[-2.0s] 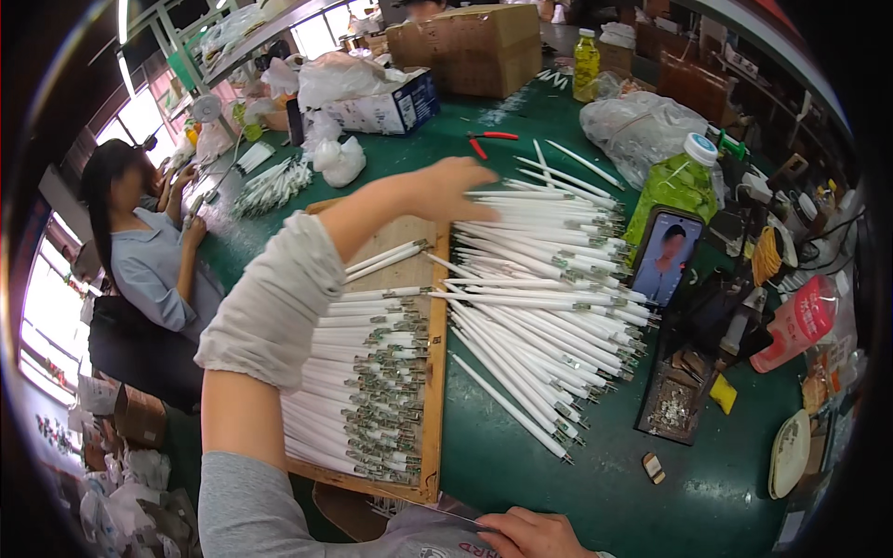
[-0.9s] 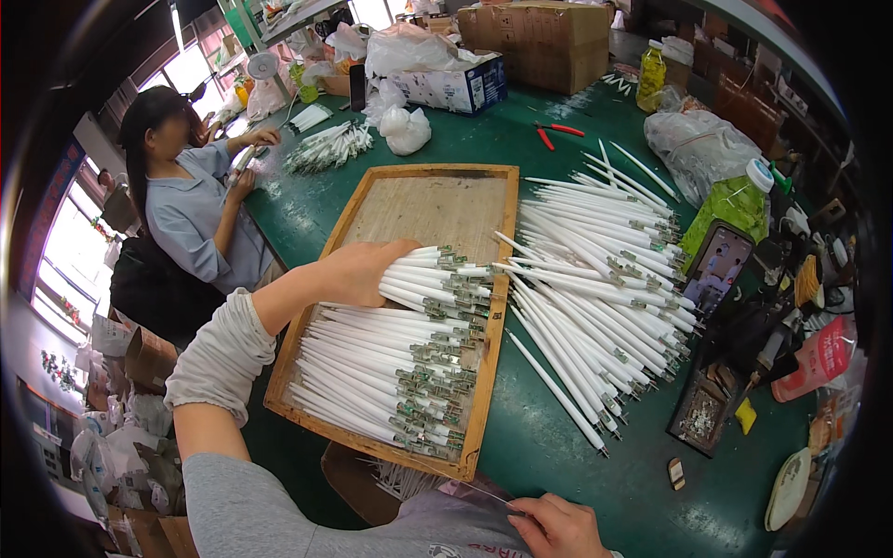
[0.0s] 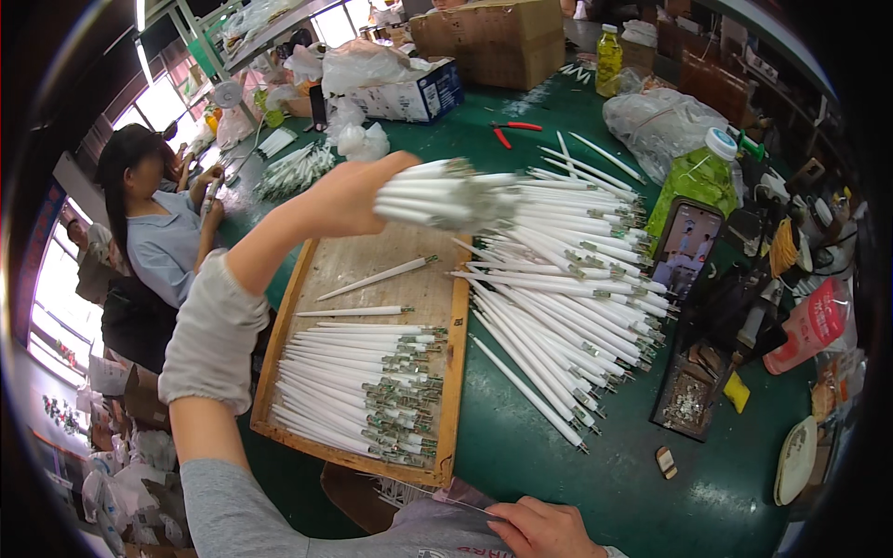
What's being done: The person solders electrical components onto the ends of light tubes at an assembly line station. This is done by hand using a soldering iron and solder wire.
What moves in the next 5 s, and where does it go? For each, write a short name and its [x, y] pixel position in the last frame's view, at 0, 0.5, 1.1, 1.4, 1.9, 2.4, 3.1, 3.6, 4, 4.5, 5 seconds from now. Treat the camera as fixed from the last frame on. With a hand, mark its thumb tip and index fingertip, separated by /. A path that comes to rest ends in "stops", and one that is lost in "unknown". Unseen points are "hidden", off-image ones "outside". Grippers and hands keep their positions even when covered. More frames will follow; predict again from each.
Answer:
bunch of white tubes: [435, 195] [589, 196] [580, 192] [552, 190] [552, 190] [552, 190] hidden hidden hidden hidden hidden
bunch of white tubes: [363, 363] [363, 363] [363, 363] [363, 363] [363, 363] [374, 355] [519, 219] [600, 201] [579, 209] [534, 237] [534, 237]
bunch of white tubes: [353, 428] [353, 428] [353, 428] [353, 428] [353, 428] [353, 428] [353, 428] [353, 428] [353, 428] [353, 428] [362, 392]
thin solder wire: [467, 505] [463, 503] [456, 508] [462, 510] [458, 504] [457, 501] [468, 504] [473, 515] [460, 505] [460, 506] [449, 501]
left hand: [384, 218]/[416, 173] [544, 209]/[579, 181] [541, 209]/[578, 166] [488, 222]/[507, 168] [322, 411]/[359, 316] [342, 369]/[364, 316] [464, 241]/[502, 182] [569, 221]/[594, 184] [550, 234]/[582, 191] [537, 245]/[584, 188] [367, 340]/[373, 275]

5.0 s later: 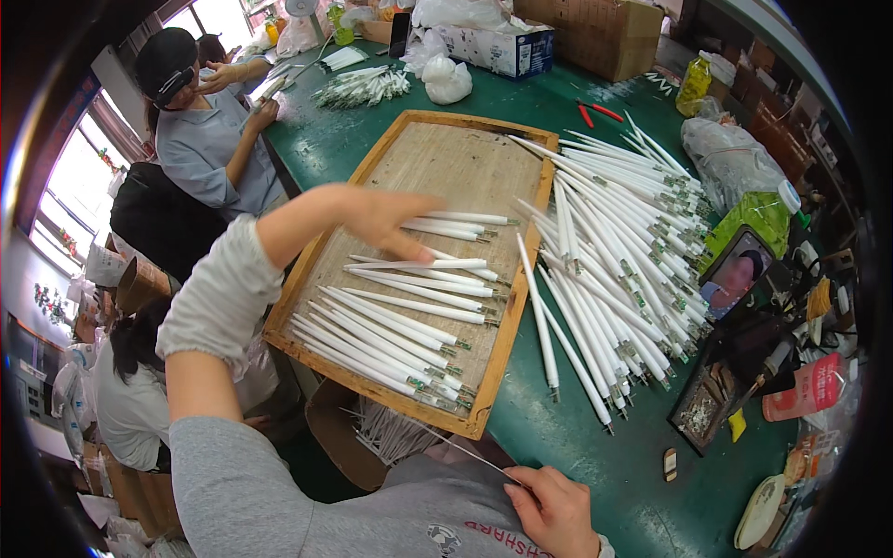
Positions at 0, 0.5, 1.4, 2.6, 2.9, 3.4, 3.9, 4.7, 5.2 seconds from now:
wooden tray: [421, 258] [421, 258] [421, 258] [421, 258] [421, 258] [417, 257] [349, 211] [249, 139] [360, 136]
bunch of white tubes: [398, 321] [415, 326] [545, 152] [652, 203] [641, 207] [641, 207] hidden hidden hidden
thin solder wire: [474, 455] [477, 456] [472, 473] [474, 477] [468, 480] [462, 502] [450, 495] [465, 492] [461, 500]
left hand: [425, 266]/[441, 204] [359, 364]/[426, 286] [482, 158]/[503, 138] [671, 223]/[666, 181] [655, 190]/[648, 164] [326, 274]/[322, 280] [236, 194]/[246, 177] [175, 126]/[183, 90] [278, 191]/[300, 185]
right hand: [516, 487]/[516, 476] [515, 484]/[518, 477] [520, 492]/[522, 487] [521, 498]/[520, 490] [512, 498]/[515, 491] [509, 513]/[512, 505] [505, 513]/[507, 503] [498, 505]/[499, 498] [505, 511]/[505, 508]

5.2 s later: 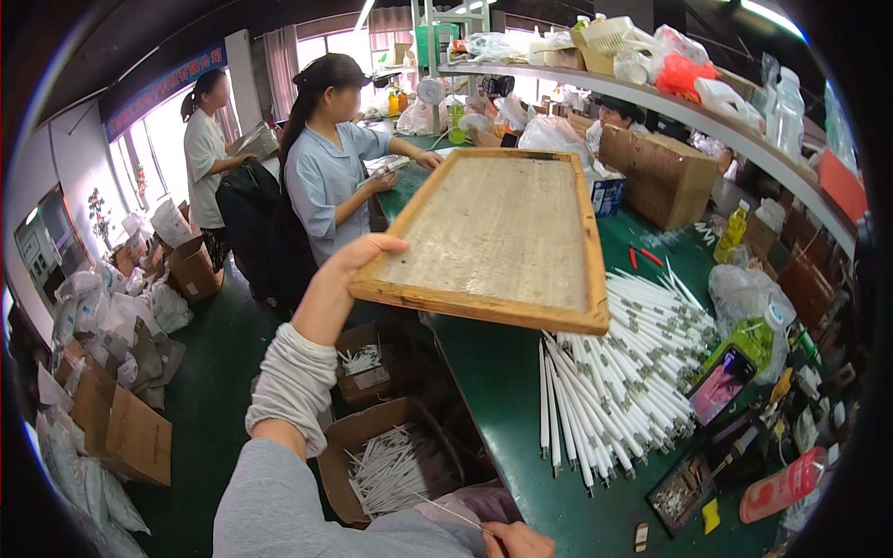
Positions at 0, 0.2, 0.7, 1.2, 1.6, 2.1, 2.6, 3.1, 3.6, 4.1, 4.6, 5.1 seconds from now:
wooden tray: [495, 230] [506, 208] [493, 173] [473, 162] [474, 163] [393, 125] [393, 125] [393, 125] [393, 125] [393, 125] [393, 125] hidden
thin solder wire: [458, 515] [461, 514] [461, 512] [461, 516] [459, 514] [455, 514] [464, 518] [473, 521] [483, 525] outside [647, 551] [636, 545]
left hand: [404, 244]/[417, 248] [425, 239]/[439, 242] [438, 196]/[447, 199] [424, 178]/[428, 180] [420, 177]/[422, 179] [434, 167]/[446, 171] [537, 273]/[560, 256] [554, 292]/[573, 270] [520, 425]/[566, 400] outside/[502, 557] [480, 300]/[482, 277] [459, 323]/[469, 305]
right hand: [491, 536]/[492, 531] [494, 534]/[496, 527] [496, 533]/[497, 527] [495, 535]/[498, 529] [493, 532]/[498, 527] [491, 534]/[496, 529] [491, 536]/[496, 529] [497, 540]/[499, 537] [500, 542]/[505, 537] outside outside [629, 557]/[648, 557]

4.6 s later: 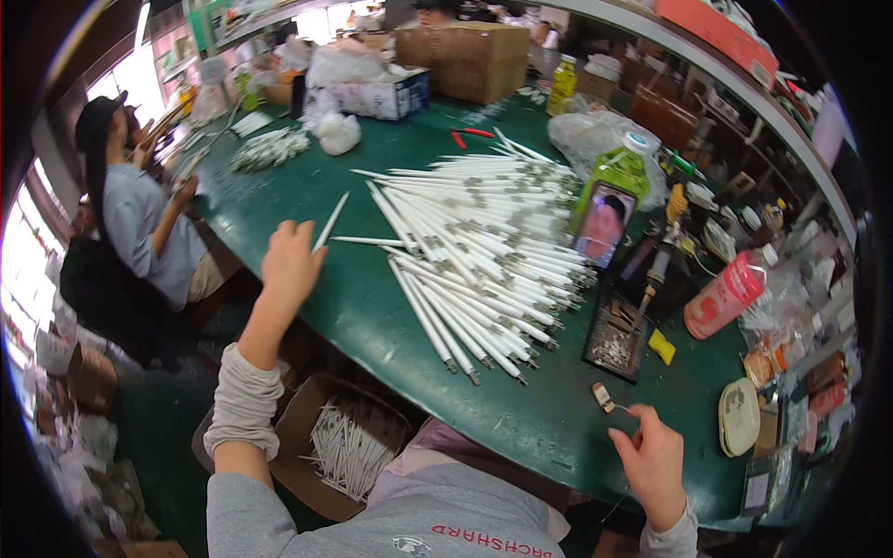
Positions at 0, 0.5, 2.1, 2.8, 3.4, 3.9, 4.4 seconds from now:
thin solder wire: [621, 409] [606, 408] hidden [578, 434] [629, 437] [621, 426] hidden
white tube with circuit board: [329, 225] [334, 236] [455, 337] [468, 353] [528, 364] [579, 394] [582, 389]
left hand: [318, 250]/[310, 226] [307, 283]/[308, 261] [473, 361]/[475, 351] [486, 382]/[498, 371] [558, 394]/[575, 381] [595, 408]/[595, 403] [595, 401]/[595, 397]
right hand: [617, 434]/[631, 420] [607, 421]/[626, 412] [724, 408]/[736, 414] [611, 452]/[598, 449] [628, 418]/[620, 411] [617, 410]/[617, 401] [629, 398]/[628, 394]

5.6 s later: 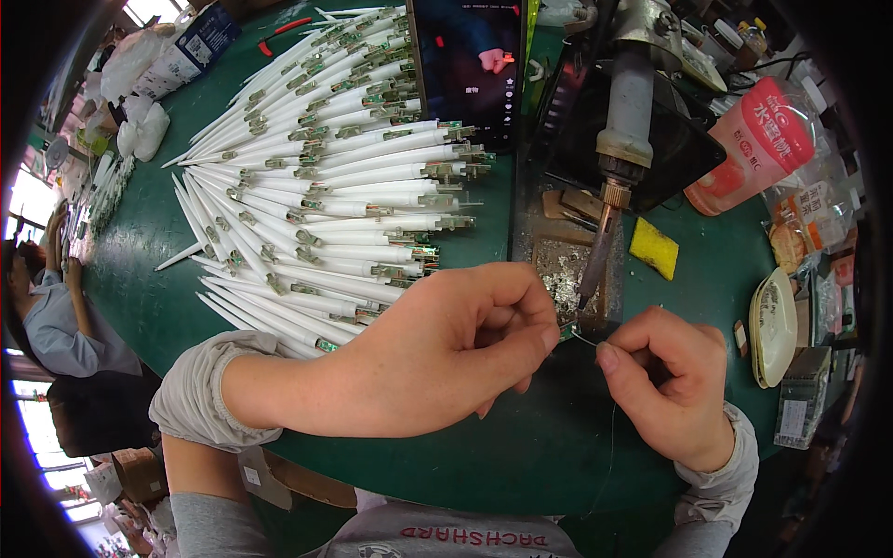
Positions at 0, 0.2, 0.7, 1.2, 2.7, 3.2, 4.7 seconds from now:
thin solder wire: [589, 340] [590, 332] [596, 326] [596, 329] [591, 322] [592, 323] [607, 320]
white tube with circuit board: [555, 332] [563, 323] hidden hidden [560, 312] hidden [515, 353]
right hand: [599, 354]/[617, 362] [603, 344]/[618, 355] [605, 337]/[618, 344] [604, 338]/[617, 345] [590, 334]/[599, 327] [596, 333]/[602, 327] [615, 326]/[626, 328]

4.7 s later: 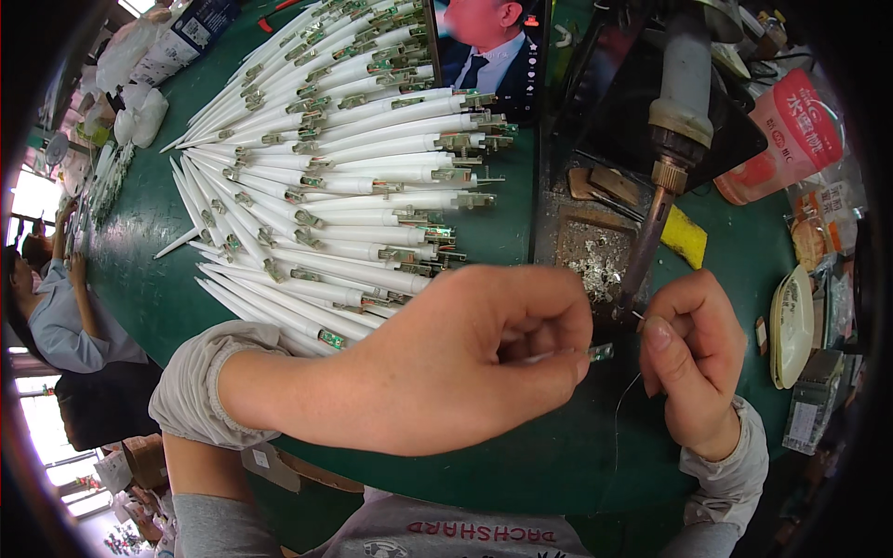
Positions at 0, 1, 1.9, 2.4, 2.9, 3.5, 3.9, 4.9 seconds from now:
thin solder wire: [638, 317] [607, 419] [587, 424] [617, 370] [626, 324] [625, 323] [616, 322] [622, 329]
white tube with circuit board: [544, 359] [461, 475] stops
white tube with circuit board: [279, 312] [458, 383] [534, 395] [591, 344] [604, 319] [594, 303] [545, 331] [588, 325]
left hand: [571, 384]/[570, 372] [407, 390]/[431, 361] [562, 406]/[562, 382] [572, 361]/[567, 352] [582, 334]/[575, 326] [572, 319]/[565, 322] [577, 342]/[570, 332] [589, 317]/[572, 326]
right hand: [647, 324]/[657, 327] [609, 390]/[622, 379] [607, 406]/[605, 385] [611, 381]/[639, 370] [629, 338]/[650, 325] [627, 337]/[649, 325] [619, 337]/[636, 326] [622, 343]/[641, 327]

